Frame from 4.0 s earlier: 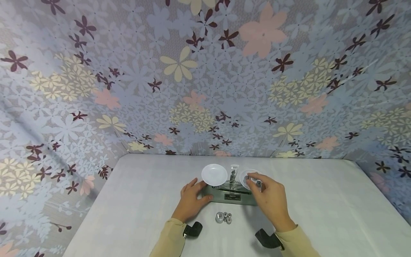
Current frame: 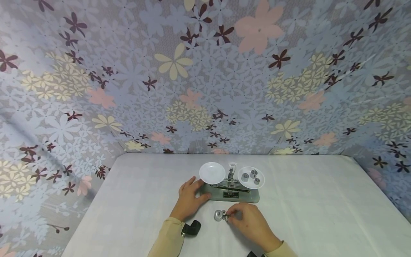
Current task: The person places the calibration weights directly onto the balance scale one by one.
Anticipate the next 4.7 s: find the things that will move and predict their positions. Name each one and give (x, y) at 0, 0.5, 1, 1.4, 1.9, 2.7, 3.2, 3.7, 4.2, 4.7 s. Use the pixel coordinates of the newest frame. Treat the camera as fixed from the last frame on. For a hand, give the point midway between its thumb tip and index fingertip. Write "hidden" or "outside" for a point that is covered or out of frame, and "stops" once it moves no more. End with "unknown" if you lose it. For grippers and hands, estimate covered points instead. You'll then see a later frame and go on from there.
small silver calibration weight: (227, 218) (227, 218) (228, 218) (228, 216) (230, 213) (234, 203) (239, 196) (242, 190) (245, 185) (248, 182)
right hand: (233, 216) (232, 216) (232, 216) (233, 213) (235, 209) (240, 201) (245, 195) (248, 189) (252, 184) (255, 181)

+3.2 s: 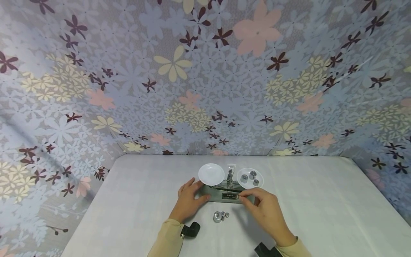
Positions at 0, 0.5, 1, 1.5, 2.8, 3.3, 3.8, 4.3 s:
small silver calibration weight: (238, 197) (242, 191) (244, 186) (247, 183) (249, 184) (248, 184) (248, 183) hidden
right hand: (244, 196) (247, 190) (251, 185) (254, 183) (255, 183) (254, 183) (255, 182) (250, 186)

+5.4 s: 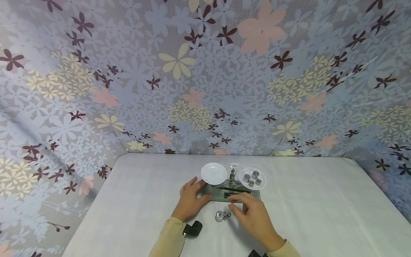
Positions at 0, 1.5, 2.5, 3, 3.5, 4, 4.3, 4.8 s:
large silver calibration weight: (219, 216) (219, 216) (218, 216) (219, 216) (219, 215) (218, 209) (217, 202) (217, 191)
right hand: (233, 201) (224, 210) (223, 213) (224, 212) (225, 210) (223, 206) (223, 198) (223, 187)

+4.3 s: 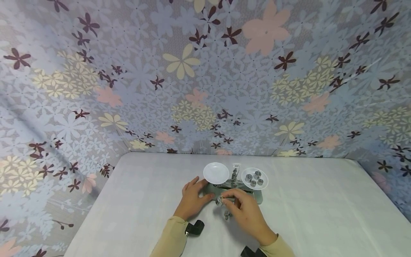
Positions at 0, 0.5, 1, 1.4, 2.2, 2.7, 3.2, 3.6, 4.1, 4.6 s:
large silver calibration weight: (219, 201) (219, 190) (217, 182) (215, 176) (212, 172) stops
right hand: (225, 197) (226, 187) (224, 179) (222, 173) (219, 167) (217, 166) (217, 165) (217, 165) (218, 165) (221, 172)

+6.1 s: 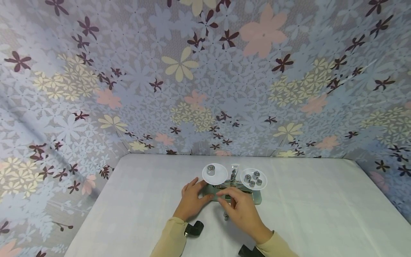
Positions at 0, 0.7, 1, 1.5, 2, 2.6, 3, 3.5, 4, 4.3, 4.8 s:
right hand: (222, 196) (228, 203) (228, 207) (228, 209) (228, 211) (228, 212) (229, 211) (230, 210) (230, 208) (231, 207) (231, 204)

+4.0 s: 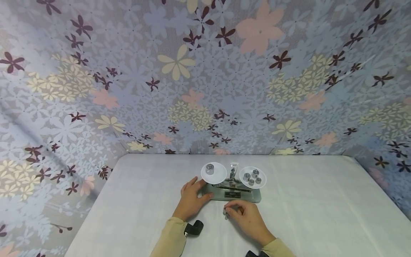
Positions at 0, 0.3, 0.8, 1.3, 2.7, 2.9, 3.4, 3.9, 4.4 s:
small silver calibration weight: (225, 211) (225, 209) (225, 206) (225, 200) (220, 182) (218, 180) (217, 175) (215, 174) (215, 172)
right hand: (230, 207) (230, 206) (230, 203) (230, 197) (224, 180) (224, 178) (222, 174) (221, 172) (220, 170)

